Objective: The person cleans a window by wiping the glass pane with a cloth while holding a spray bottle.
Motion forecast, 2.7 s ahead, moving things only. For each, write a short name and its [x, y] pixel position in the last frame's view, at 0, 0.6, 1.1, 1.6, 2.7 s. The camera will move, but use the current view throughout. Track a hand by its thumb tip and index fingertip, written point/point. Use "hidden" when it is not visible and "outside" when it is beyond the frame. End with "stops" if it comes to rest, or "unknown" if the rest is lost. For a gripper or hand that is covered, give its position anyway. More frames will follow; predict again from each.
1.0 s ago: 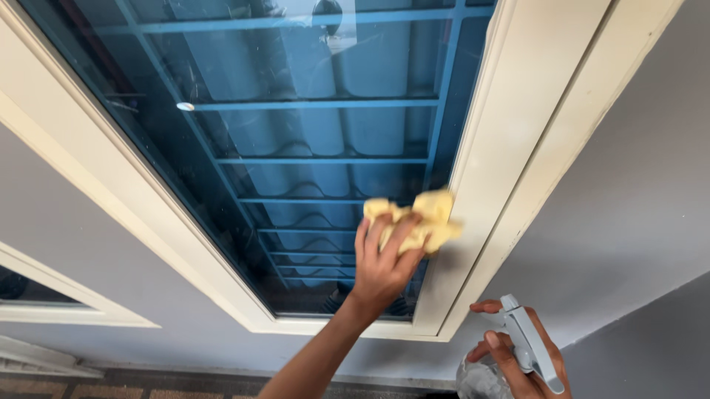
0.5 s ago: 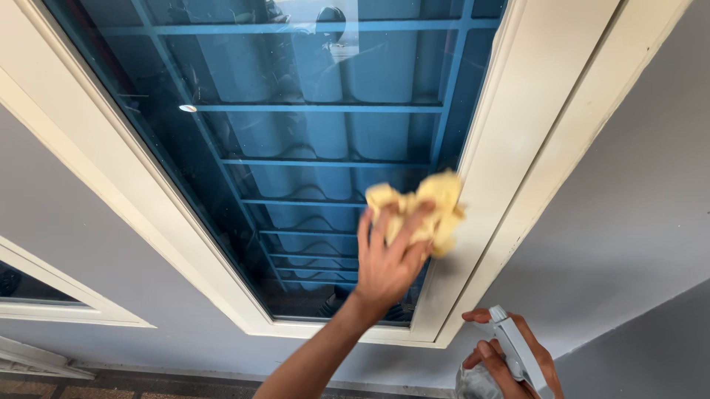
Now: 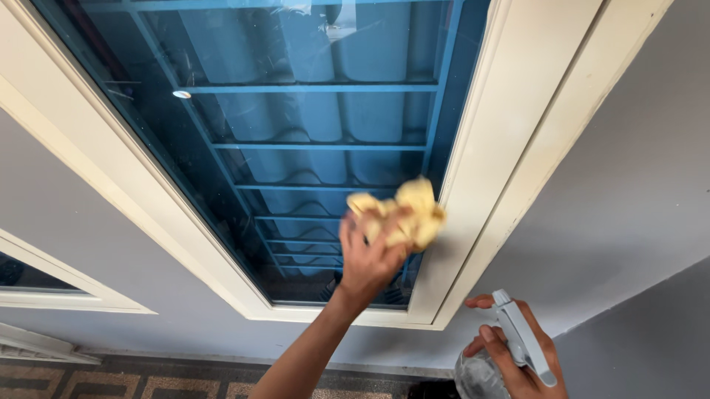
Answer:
yellow cloth: [399, 216] [356, 218] [269, 203] [210, 208] [396, 216]
clear spray bottle with grey trigger head: [501, 352] [496, 361] [474, 371] [429, 364] [502, 366]
left hand: [413, 240]/[401, 236] [361, 237]/[362, 232] [288, 216]/[280, 203] [230, 219]/[217, 205] [408, 244]/[404, 244]
right hand: [487, 323]/[484, 303] [486, 336]/[478, 318] [464, 349]/[455, 323] [421, 342]/[411, 322] [490, 347]/[481, 329]

